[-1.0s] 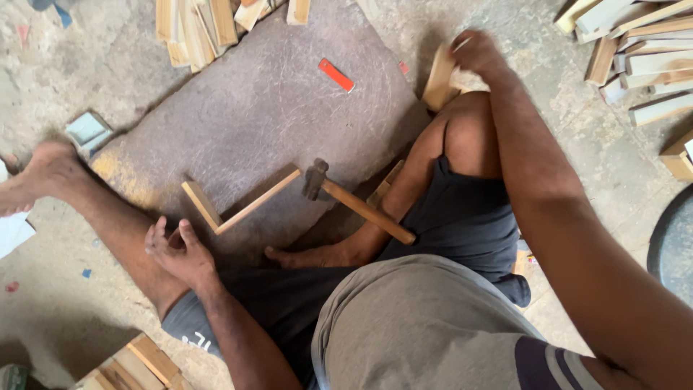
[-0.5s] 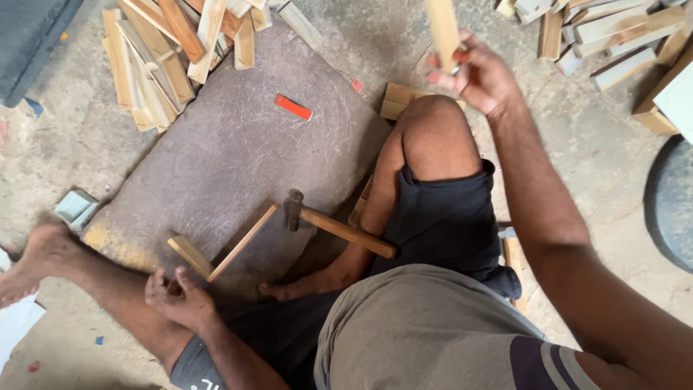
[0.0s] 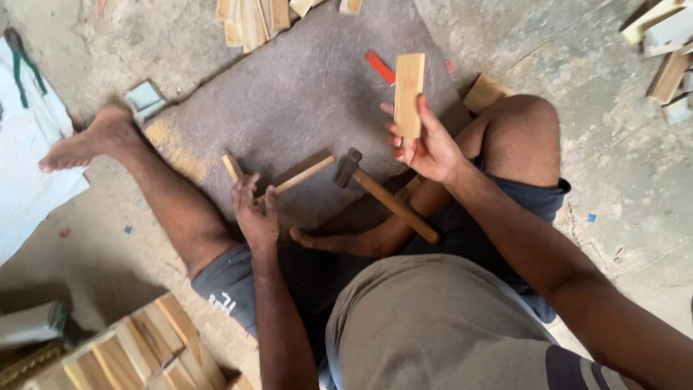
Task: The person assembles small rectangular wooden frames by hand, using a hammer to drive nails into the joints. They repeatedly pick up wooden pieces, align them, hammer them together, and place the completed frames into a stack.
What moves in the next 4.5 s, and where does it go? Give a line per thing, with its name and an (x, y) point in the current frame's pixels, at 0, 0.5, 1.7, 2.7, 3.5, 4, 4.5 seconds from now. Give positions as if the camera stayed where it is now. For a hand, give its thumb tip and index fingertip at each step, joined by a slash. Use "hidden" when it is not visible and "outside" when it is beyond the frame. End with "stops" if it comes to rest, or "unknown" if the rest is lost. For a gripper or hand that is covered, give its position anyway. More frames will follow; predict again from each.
L-shaped wooden frame piece: (276, 190) (265, 188) (251, 237) (229, 184) (255, 194) (255, 195) (261, 208)
short wooden slat: (409, 95) (396, 129) (308, 162) (297, 162) (308, 164) (301, 166) (303, 183)
hammer with wooden handle: (384, 197) (384, 197) (384, 197) (384, 197) (384, 197) (372, 172) (375, 172)
left hand: (273, 189)/(257, 176) (281, 179)/(280, 176) (177, 218)/(184, 188) (288, 170)/(261, 141) (306, 177)/(289, 153) (308, 179)/(290, 157) (314, 186)/(297, 163)
right hand: (425, 99)/(385, 107) (414, 124)/(381, 124) (320, 177)/(308, 150) (303, 178)/(291, 149) (306, 179)/(297, 148) (377, 200)/(379, 171) (394, 198)/(403, 189)

